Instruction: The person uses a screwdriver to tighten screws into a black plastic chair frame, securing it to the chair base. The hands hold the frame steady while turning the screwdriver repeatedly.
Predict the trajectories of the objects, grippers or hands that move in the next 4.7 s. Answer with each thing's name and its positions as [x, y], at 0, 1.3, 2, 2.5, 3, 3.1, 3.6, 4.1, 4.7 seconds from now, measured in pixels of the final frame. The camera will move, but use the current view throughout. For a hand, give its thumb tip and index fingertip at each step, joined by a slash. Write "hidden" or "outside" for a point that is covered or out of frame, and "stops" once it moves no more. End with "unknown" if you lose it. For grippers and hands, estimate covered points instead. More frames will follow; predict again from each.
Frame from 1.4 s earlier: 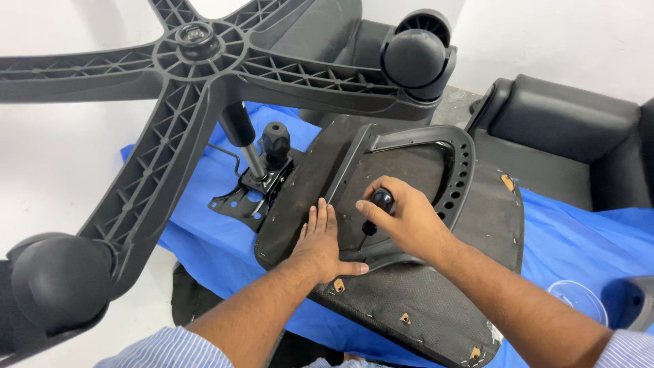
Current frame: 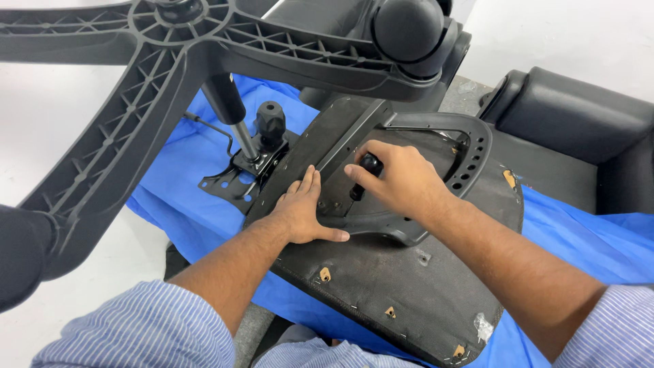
black-handled screwdriver: [361, 184] [391, 140] [368, 143] [350, 197] [376, 170] [379, 174] [367, 188] [379, 185] [370, 188]
black plastic armrest frame: [345, 149] [340, 145] [339, 147] [340, 150] [334, 153] [333, 153] [327, 159] stops
left hand: [344, 244]/[312, 170] [341, 246]/[308, 171] [340, 247]/[308, 172] [337, 249]/[306, 173] [334, 251]/[304, 179] [334, 248]/[318, 193] [336, 245]/[328, 222] stops
right hand: [351, 174]/[362, 166] [384, 176]/[386, 152] [364, 182]/[363, 159] [370, 211]/[376, 186] [393, 166]/[403, 155] [392, 167]/[398, 160] [372, 181]/[380, 174] [389, 169]/[398, 162] [375, 182]/[385, 165]

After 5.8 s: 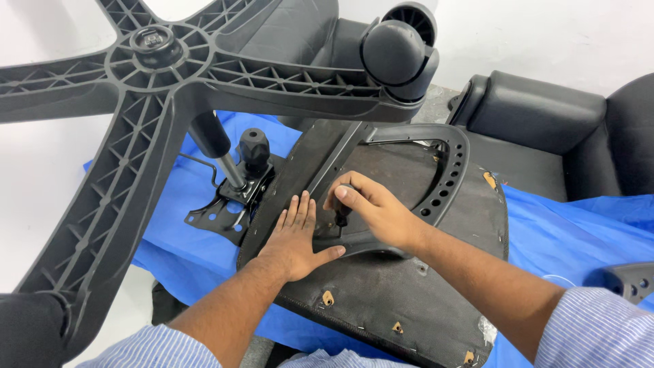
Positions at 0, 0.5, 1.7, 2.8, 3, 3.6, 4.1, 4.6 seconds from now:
black-handled screwdriver: [341, 215] [341, 217] [338, 209] [347, 204] [350, 202] [350, 201] [349, 201] [331, 213]
left hand: [343, 251]/[308, 198] [343, 254]/[309, 199] [339, 253]/[325, 238] [349, 267]/[339, 235] [351, 268]/[338, 238] [348, 267]/[336, 238] [349, 268]/[332, 239] [355, 266]/[330, 234]
right hand: [341, 189]/[332, 200] [330, 198]/[327, 206] [315, 221]/[331, 219] [332, 216]/[333, 193] [332, 212]/[337, 191] [331, 211]/[338, 193] [332, 211]/[339, 193] [322, 235]/[318, 209]

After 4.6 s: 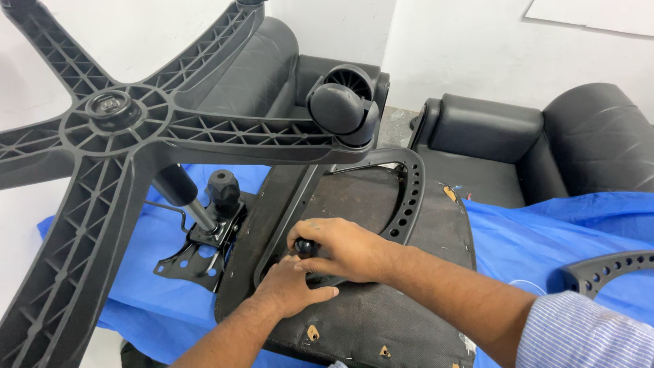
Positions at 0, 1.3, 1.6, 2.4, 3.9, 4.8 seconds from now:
black-handled screwdriver: [306, 248] [318, 235] [314, 245] [319, 234] [312, 230] [295, 244]
left hand: [337, 295]/[311, 264] [322, 270]/[310, 271] [323, 271]/[310, 266] [322, 294]/[278, 233] [320, 300]/[277, 234] [321, 300]/[277, 233]
right hand: [298, 272]/[292, 246] [305, 246]/[307, 215] [304, 260]/[300, 229] [311, 247]/[306, 212] [294, 240]/[294, 200] [292, 258]/[272, 226]

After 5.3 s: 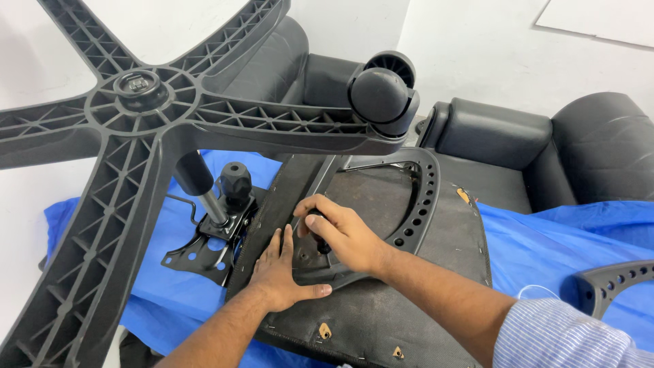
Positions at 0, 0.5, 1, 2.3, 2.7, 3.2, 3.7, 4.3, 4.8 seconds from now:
black-handled screwdriver: [323, 241] [334, 240] [332, 236] [334, 230] [338, 231] [333, 229] [340, 227] [343, 225] [346, 226]
right hand: [312, 219]/[299, 219] [328, 216]/[327, 224] [313, 226]/[326, 221] [323, 246]/[321, 203] [328, 243]/[325, 203] [324, 244]/[315, 204] [333, 241]/[329, 193] [337, 236]/[339, 186] [346, 232]/[340, 191]

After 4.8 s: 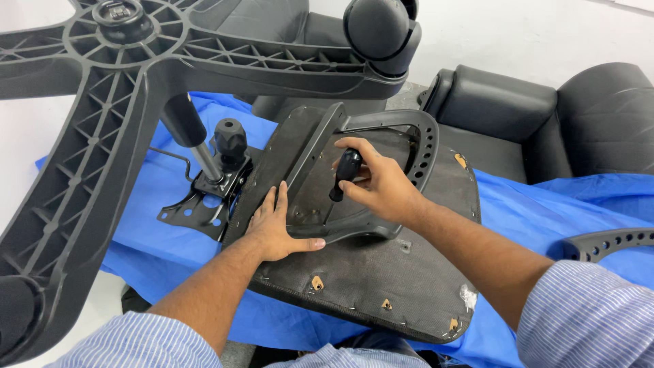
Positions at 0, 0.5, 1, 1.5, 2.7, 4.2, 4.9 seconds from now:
black-handled screwdriver: [342, 181] [337, 184] [340, 181] [343, 186] [336, 181] [330, 188] [333, 177]
right hand: [342, 187]/[337, 145] [332, 173]/[327, 157] [335, 174]/[332, 162] [354, 161]/[335, 166] [331, 157]/[332, 162] [320, 204]/[314, 173] [328, 191]/[320, 152]

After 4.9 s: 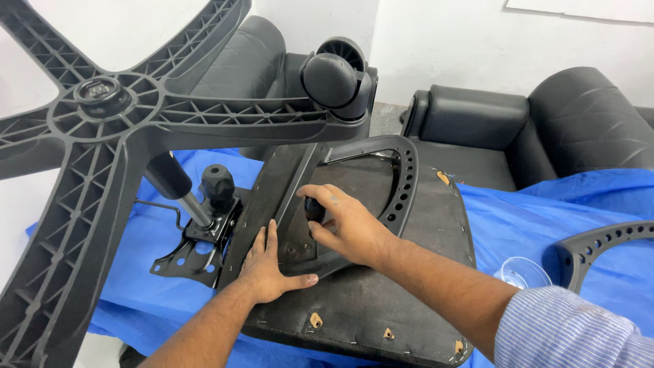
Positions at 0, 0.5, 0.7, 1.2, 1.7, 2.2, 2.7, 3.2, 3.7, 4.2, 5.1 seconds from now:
black-handled screwdriver: [315, 215] [325, 209] [334, 211] [346, 211] [353, 207] [349, 209] [338, 213] [336, 211] [326, 222] [337, 219] [340, 228]
black plastic armrest frame: [294, 187] [296, 188] [302, 187] [299, 202] [303, 203] [311, 196] [301, 198] stops
left hand: [317, 284]/[269, 220] [321, 283]/[271, 217] [321, 278]/[290, 212] [334, 295]/[316, 254] [338, 287]/[323, 254] [333, 282]/[324, 247] [325, 278]/[312, 249] [317, 278]/[310, 246] stops
right hand: [312, 229]/[299, 192] [320, 222]/[312, 182] [327, 224]/[325, 187] [338, 225]/[338, 189] [344, 221]/[344, 183] [342, 222]/[340, 188] [332, 219]/[331, 186] [335, 214]/[329, 179] [319, 202]/[310, 196] [334, 196]/[323, 199] [325, 214]/[324, 208]

